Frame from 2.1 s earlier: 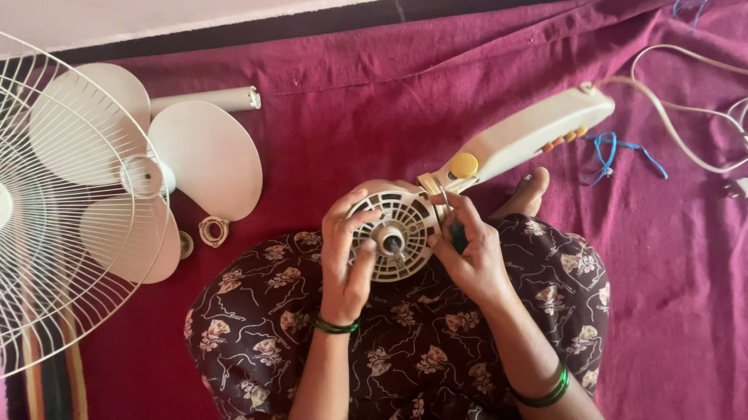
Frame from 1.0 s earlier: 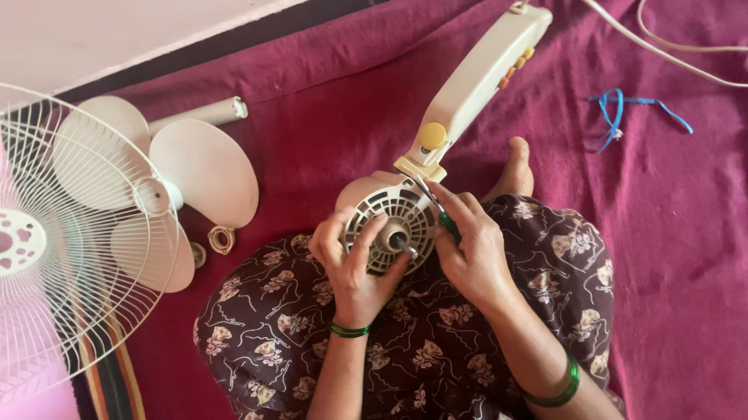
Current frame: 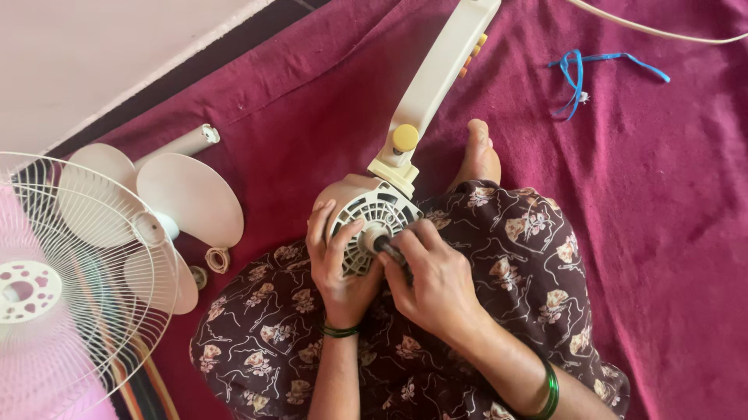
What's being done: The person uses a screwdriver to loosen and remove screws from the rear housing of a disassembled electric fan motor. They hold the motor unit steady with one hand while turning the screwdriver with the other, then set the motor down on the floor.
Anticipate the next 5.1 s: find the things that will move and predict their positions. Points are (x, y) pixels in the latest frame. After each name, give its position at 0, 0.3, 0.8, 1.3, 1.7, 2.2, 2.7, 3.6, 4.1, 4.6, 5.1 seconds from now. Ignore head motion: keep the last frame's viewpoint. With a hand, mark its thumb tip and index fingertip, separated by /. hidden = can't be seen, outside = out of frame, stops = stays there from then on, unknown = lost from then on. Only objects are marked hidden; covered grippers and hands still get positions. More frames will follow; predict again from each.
cream fan motor unit with control arm: (376, 210) (370, 216) (359, 219) (344, 224) (341, 224) (343, 228) (343, 225) (358, 227) (347, 238) stops
green-handled screwdriver: (409, 258) (400, 254) (384, 247) (385, 250) (386, 252) (384, 256) (382, 253) (425, 215) (366, 281) (348, 271) (356, 265)
left hand: (388, 245)/(357, 222) (387, 244)/(352, 221) (380, 246)/(348, 210) (374, 264)/(338, 222) (372, 262)/(337, 220) (375, 266)/(340, 221) (374, 264)/(339, 221) (370, 273)/(321, 196) (361, 285)/(318, 206) (364, 290)/(325, 206) (368, 289)/(329, 202)
right hand: (384, 256)/(392, 246) (375, 252)/(390, 247) (360, 251)/(350, 239) (354, 253)/(345, 244) (356, 249)/(345, 239) (353, 257)/(343, 244) (356, 253)/(346, 242) (422, 227)/(400, 199) (348, 291)/(345, 284) (341, 281)/(335, 268) (341, 274)/(339, 265)

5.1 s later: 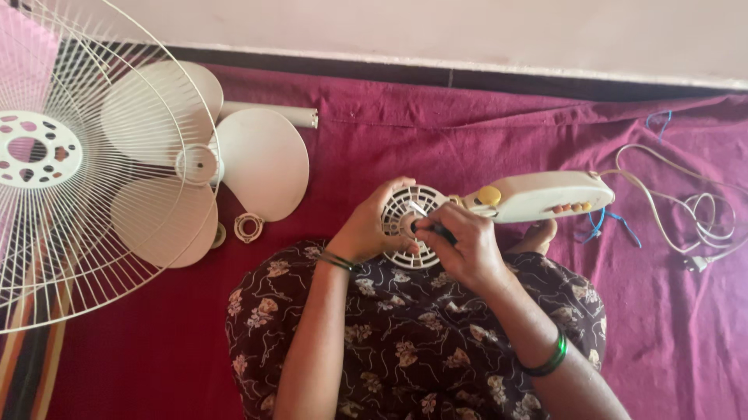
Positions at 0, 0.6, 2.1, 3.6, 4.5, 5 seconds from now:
cream fan motor unit with control arm: (418, 211) (420, 213) (425, 224) (425, 237) stops
green-handled screwdriver: (438, 229) (445, 230) (475, 238) (468, 238) stops
left hand: (421, 257)/(409, 183) (421, 255)/(409, 182) (413, 256)/(408, 185) (422, 274)/(422, 269) (435, 279)/(426, 270) (435, 283)/(426, 261)
right hand: (419, 231)/(423, 224) (419, 231)/(430, 226) (466, 243)/(462, 208) stops

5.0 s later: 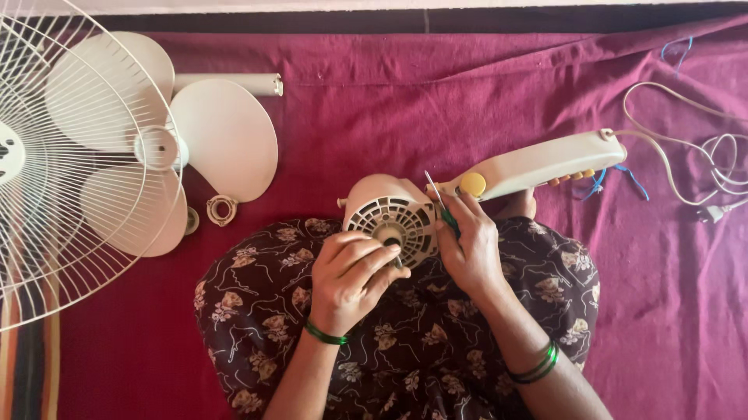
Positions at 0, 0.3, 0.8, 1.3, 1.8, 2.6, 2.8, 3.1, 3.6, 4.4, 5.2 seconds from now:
cream fan motor unit with control arm: (397, 215) (401, 215) (407, 200) (400, 197) (400, 197) (401, 195) (401, 195) (401, 192) (398, 190) (400, 189) (388, 195)
green-handled screwdriver: (445, 213) (446, 213) (436, 242) (434, 213) (442, 220) (442, 220) (438, 219) (446, 218) (444, 212) (444, 211) (288, 208)
left hand: (406, 270)/(394, 249) (410, 274)/(384, 219) (418, 246)/(380, 178) (414, 238)/(382, 173) (418, 240)/(382, 173) (418, 237)/(381, 172) (419, 240)/(381, 170) (418, 237)/(380, 170) (416, 235)/(376, 168) (415, 232)/(377, 166) (270, 179)/(295, 181)
right hand: (442, 221)/(435, 184) (443, 221)/(434, 187) (416, 237)/(423, 228) (416, 217)/(427, 205) (418, 213)/(428, 209) (416, 210)/(431, 191) (415, 208)/(422, 197) (422, 212)/(454, 205) (425, 208)/(464, 199) (424, 205)/(446, 188) (408, 211)/(417, 182)

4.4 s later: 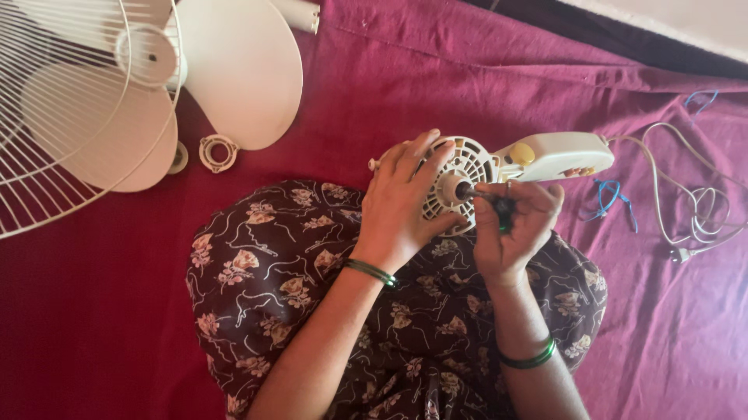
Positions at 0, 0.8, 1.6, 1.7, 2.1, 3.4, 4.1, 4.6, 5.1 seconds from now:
cream fan motor unit with control arm: (464, 175) (458, 178) (454, 176) (455, 177) (454, 174) (453, 179) (450, 180) (460, 182) (468, 217)
green-handled screwdriver: (505, 209) (355, 163) (403, 151) (405, 153) (402, 151) (401, 155) (396, 158) (390, 199) (549, 236)
left hand: (462, 223)/(448, 144) (346, 124)/(369, 134) (428, 158)/(416, 141) (428, 159)/(417, 142) (428, 158)/(415, 140) (426, 164)/(413, 146) (426, 163)/(411, 144) (379, 164)/(411, 170) (469, 212)/(444, 164)
right hand: (481, 198)/(518, 186) (473, 200)/(496, 172) (472, 191)/(483, 185) (475, 192)/(487, 186) (474, 188)/(483, 185) (478, 196)/(485, 190) (467, 194)/(475, 190) (488, 240)/(508, 212) (571, 262)/(591, 251)

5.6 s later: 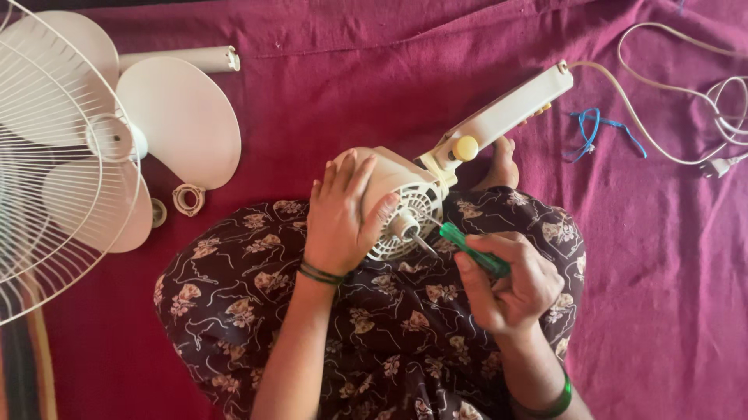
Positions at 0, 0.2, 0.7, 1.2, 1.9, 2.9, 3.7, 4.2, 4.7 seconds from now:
cream fan motor unit with control arm: (400, 201) (403, 197) (384, 200) stops
green-handled screwdriver: (457, 238) (445, 236) (434, 230) (423, 230) (430, 223) (408, 213) (415, 213) stops
left hand: (393, 196)/(368, 158) (385, 176)/(370, 148) (357, 178)/(358, 151) (354, 180)/(355, 153) (350, 181)/(350, 153) (359, 181)/(351, 155) (362, 187)/(351, 157) stops
right hand: (464, 248)/(479, 238) (446, 247)/(460, 239) (433, 243)/(447, 231) (422, 244)/(432, 233) (430, 236)/(443, 226) (410, 224)/(415, 211) (420, 224)/(427, 211) stops

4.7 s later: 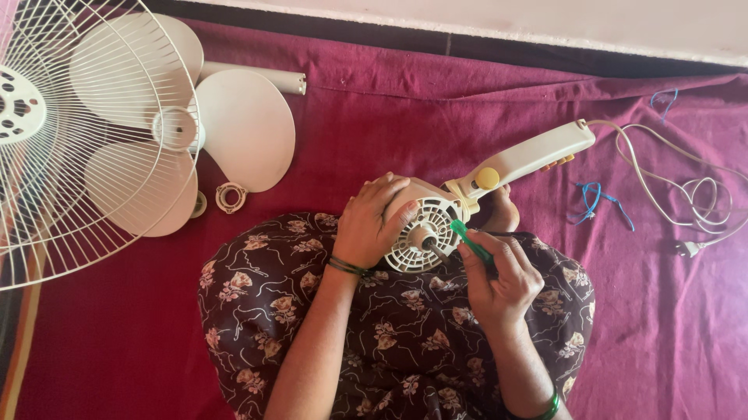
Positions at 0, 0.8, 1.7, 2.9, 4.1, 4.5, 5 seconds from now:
green-handled screwdriver: (462, 232) (531, 289) hidden (471, 274) (457, 249) (458, 240) (457, 243)
left hand: (414, 205)/(403, 179) (414, 203)/(403, 180) (418, 202)/(409, 181) (405, 197)/(408, 181) (392, 191)/(402, 181) (393, 191)/(403, 181) (389, 187)/(398, 176)
right hand: (466, 241)/(474, 231) (578, 305)/(568, 292) outside (480, 286)/(495, 277) (454, 257)/(466, 248) (457, 236)/(473, 234) (460, 245)/(470, 235)

